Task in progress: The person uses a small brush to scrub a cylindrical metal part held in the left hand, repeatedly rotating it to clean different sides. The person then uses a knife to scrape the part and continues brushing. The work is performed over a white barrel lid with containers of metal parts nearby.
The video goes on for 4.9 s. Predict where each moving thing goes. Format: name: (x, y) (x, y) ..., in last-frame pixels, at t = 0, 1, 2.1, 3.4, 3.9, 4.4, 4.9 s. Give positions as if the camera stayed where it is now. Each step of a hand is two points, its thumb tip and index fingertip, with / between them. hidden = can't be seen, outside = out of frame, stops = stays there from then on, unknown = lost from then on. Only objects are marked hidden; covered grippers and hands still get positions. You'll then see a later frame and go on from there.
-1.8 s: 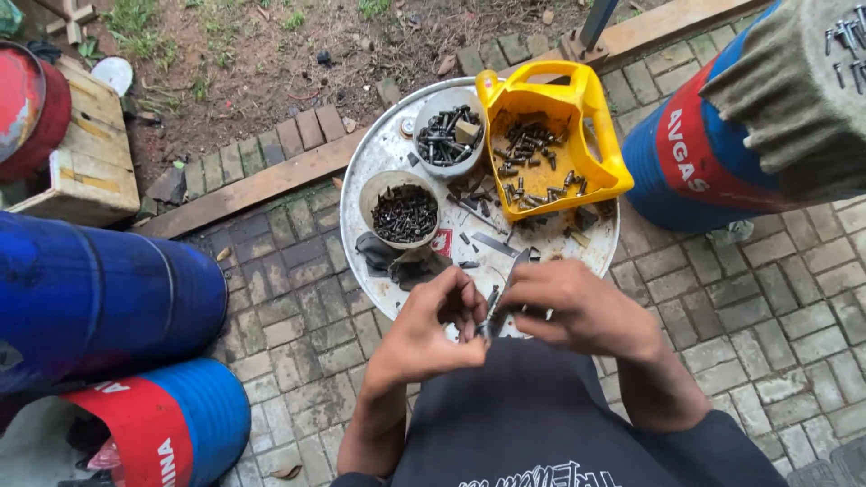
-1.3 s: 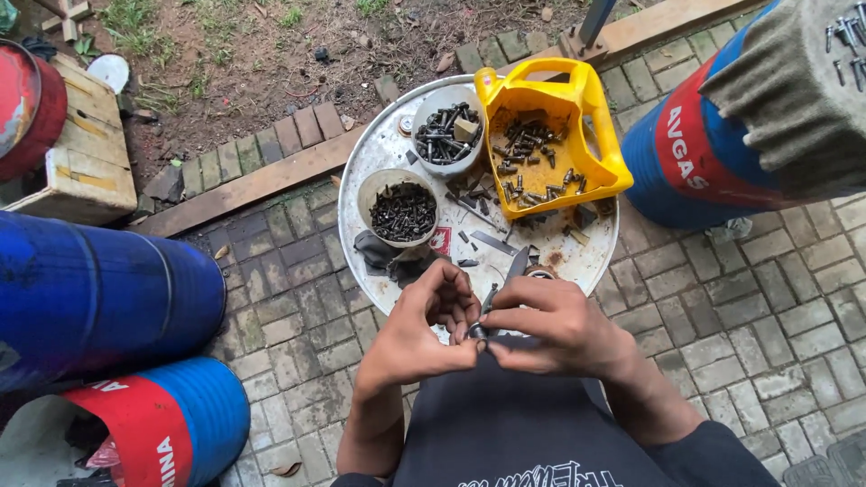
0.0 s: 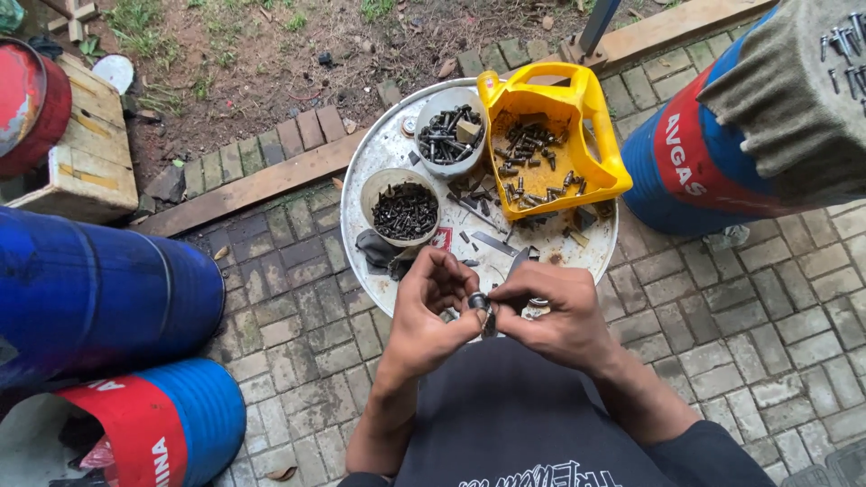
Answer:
left hand: (483, 310)/(460, 275) (477, 311)/(449, 275) (486, 318)/(457, 285) (483, 329)/(465, 291) stops
right hand: (493, 298)/(488, 301) (491, 305)/(485, 286) (485, 299)/(482, 301) (505, 293)/(498, 294) (492, 309)/(489, 307) (491, 299)/(482, 300) (500, 283)/(488, 283)

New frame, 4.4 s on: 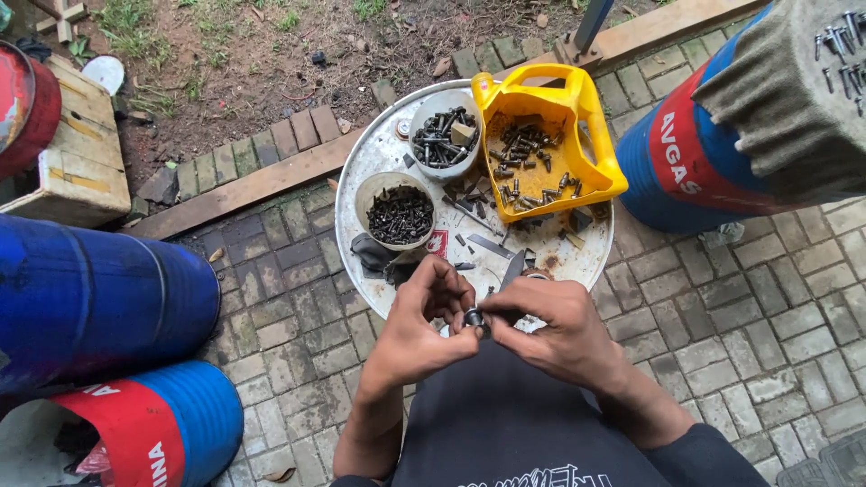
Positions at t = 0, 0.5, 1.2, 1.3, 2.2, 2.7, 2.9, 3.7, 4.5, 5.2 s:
cylindrical metal part: (474, 319) (471, 323) (473, 313) (475, 308) (471, 305) (469, 298) (470, 296) (464, 296) (475, 319) (474, 321)
small dark brush: (484, 317) (483, 303) hidden hidden (479, 292) (481, 302) (480, 299) (474, 299) hidden hidden
left hand: (478, 329)/(458, 292) (476, 335)/(456, 295) (479, 325)/(458, 286) (482, 316)/(454, 282) (480, 316)/(450, 283) (472, 305)/(463, 286) (470, 301)/(467, 280) (472, 302)/(450, 285) (488, 329)/(460, 305) (485, 329)/(451, 306)
right hand: (487, 309)/(477, 310) (495, 293)/(483, 293) (478, 300)/(476, 317) (480, 295)/(476, 311) (484, 287)/(480, 278) (481, 301)/(477, 291) (480, 307)/(477, 292) (479, 296)/(471, 296) (486, 312)/(476, 316) (481, 310)/(473, 313)

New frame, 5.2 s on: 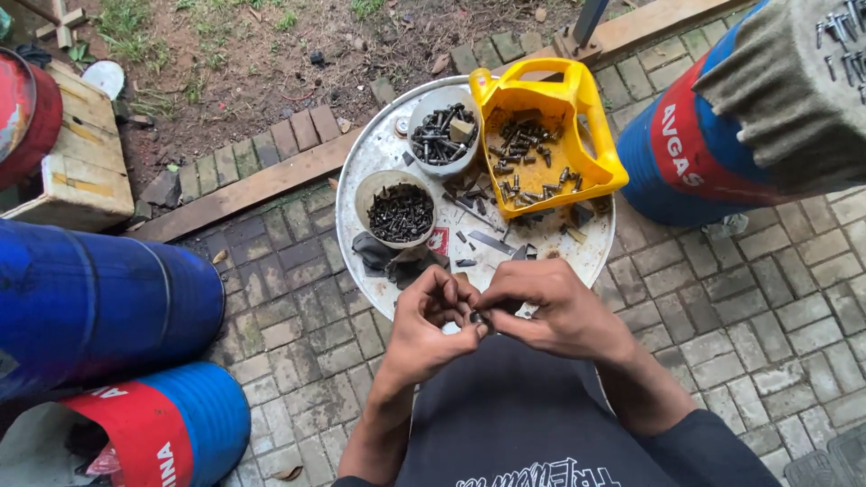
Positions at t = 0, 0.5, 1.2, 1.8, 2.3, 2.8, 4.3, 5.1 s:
cylindrical metal part: (476, 318) (475, 317) (468, 304) (464, 304) (458, 296) (470, 306) (469, 291) (469, 304)
left hand: (487, 326)/(454, 303) (485, 327)/(443, 302) (472, 310)/(431, 302) (471, 307)/(432, 304) (459, 301)/(421, 298) (478, 315)/(437, 304) (471, 303)/(449, 283) (472, 312)/(445, 279)
right hand: (483, 307)/(475, 310) (486, 292)/(480, 294) (484, 300)/(481, 303) (477, 303)/(474, 311) (482, 305)/(477, 306) (483, 300)/(478, 307) (482, 289)/(483, 287) (475, 290)/(467, 293)

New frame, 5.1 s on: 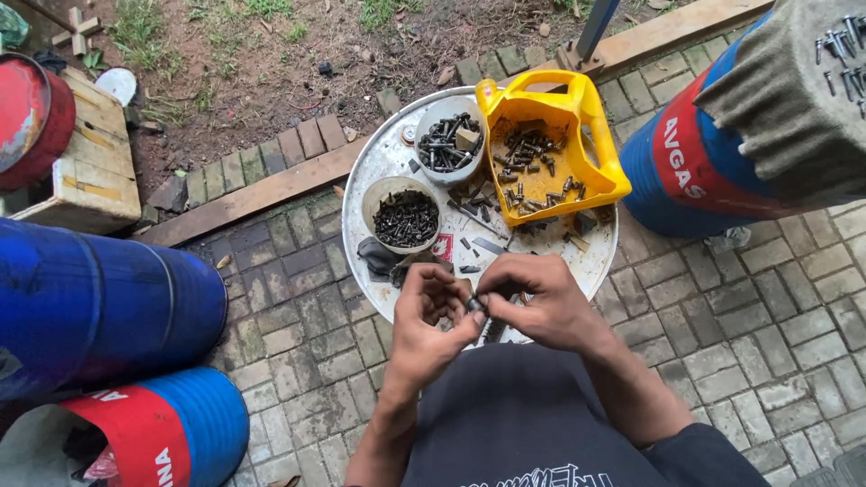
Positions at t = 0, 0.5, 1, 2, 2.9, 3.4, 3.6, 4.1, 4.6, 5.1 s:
cylindrical metal part: (475, 306) (470, 298) (471, 306) (470, 311) (472, 314) (420, 286) (424, 296) (436, 299) stops
small dark brush: hidden hidden hidden hidden (491, 309) (457, 266) stops
flat steel knife blade: (492, 248) (492, 248) (492, 248) (492, 248) (492, 248) (492, 248) (492, 248) (484, 251) (481, 235) (420, 234)
left hand: (478, 314)/(452, 281) (477, 302)/(444, 281) (476, 311)/(447, 293) (475, 317)/(442, 303) (479, 317)/(441, 304) (420, 290)/(410, 274) (426, 299)/(409, 281) (439, 306)/(419, 287) (443, 309)/(435, 295) (439, 299)/(439, 286)
right hand: (482, 291)/(474, 293) (477, 285)/(472, 285) (475, 292)/(472, 295) (476, 298)/(475, 306) (480, 293)/(476, 296) (472, 277)/(469, 275) (467, 279)/(462, 275) (487, 257)/(493, 249) (489, 246)/(490, 230) (470, 291)/(452, 279)

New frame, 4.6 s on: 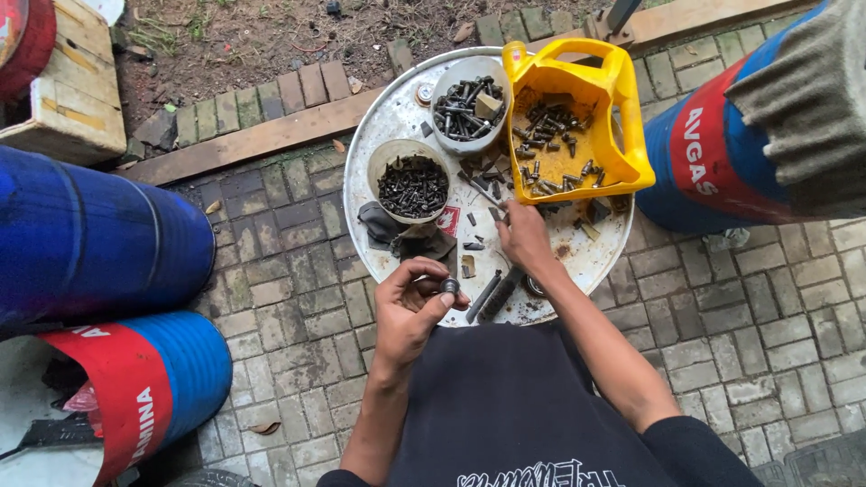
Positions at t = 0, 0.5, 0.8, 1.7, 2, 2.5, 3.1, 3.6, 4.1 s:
flat steel knife blade: (498, 218) (489, 259) (481, 265) (482, 282) (484, 292) (485, 297) (481, 297) (480, 308) (479, 311)
left hand: (452, 294)/(444, 277) (451, 283)/(451, 269) (454, 289)/(453, 273) (454, 295)/(438, 266) (457, 299)/(437, 277) (457, 296)/(433, 285) (454, 297)/(427, 287) (456, 300)/(426, 290) (459, 304)/(430, 294)
right hand: (497, 226)/(500, 209) (486, 280)/(468, 264) (480, 283)/(464, 269) (483, 294)/(468, 281) (486, 300)/(474, 290) (485, 304)/(475, 297) (485, 304)/(473, 297) (485, 312)/(471, 305) (487, 313)/(472, 304)

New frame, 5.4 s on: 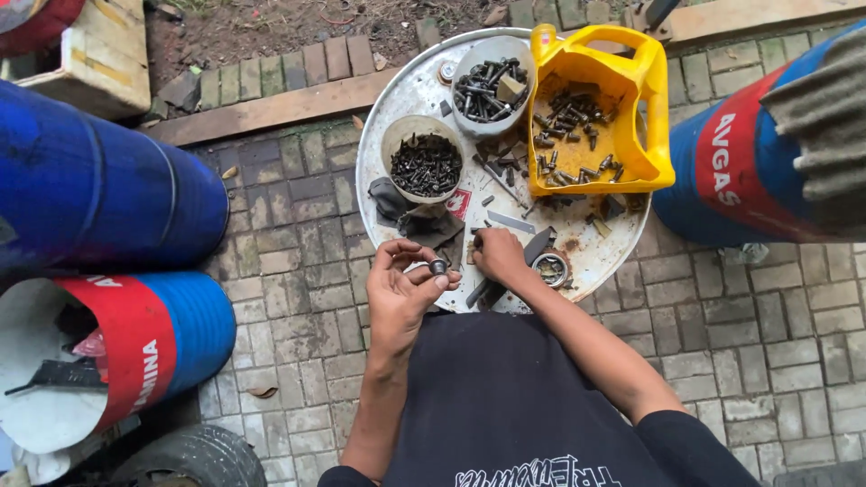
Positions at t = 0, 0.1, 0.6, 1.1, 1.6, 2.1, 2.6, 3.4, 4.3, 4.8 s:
cylindrical metal part: (437, 268) (441, 268) (481, 280) (512, 274) (525, 255) (527, 241) (533, 236) (536, 250) (540, 242) (537, 239)
small dark brush: (478, 241) (478, 238) (506, 271) (542, 278) (538, 251) (543, 239) (551, 232) (561, 252) (563, 236) (559, 247)
left hand: (445, 276)/(422, 250) (450, 278)/(431, 260) (484, 289)/(473, 268) (511, 283)/(499, 261) (529, 262)/(517, 239) (537, 248)/(518, 219) (541, 248)/(521, 217) (547, 261)/(513, 227) (548, 249)/(514, 232) (543, 244)/(504, 240)
right hand: (475, 254)/(475, 247) (477, 255)/(475, 248) (506, 278)/(501, 266) (547, 279)/(546, 275) (544, 254)/(545, 251) (546, 240)/(546, 238) (552, 235)/(556, 234) (576, 240)/(565, 245) (564, 236)/(567, 233) (556, 244)/(559, 249)

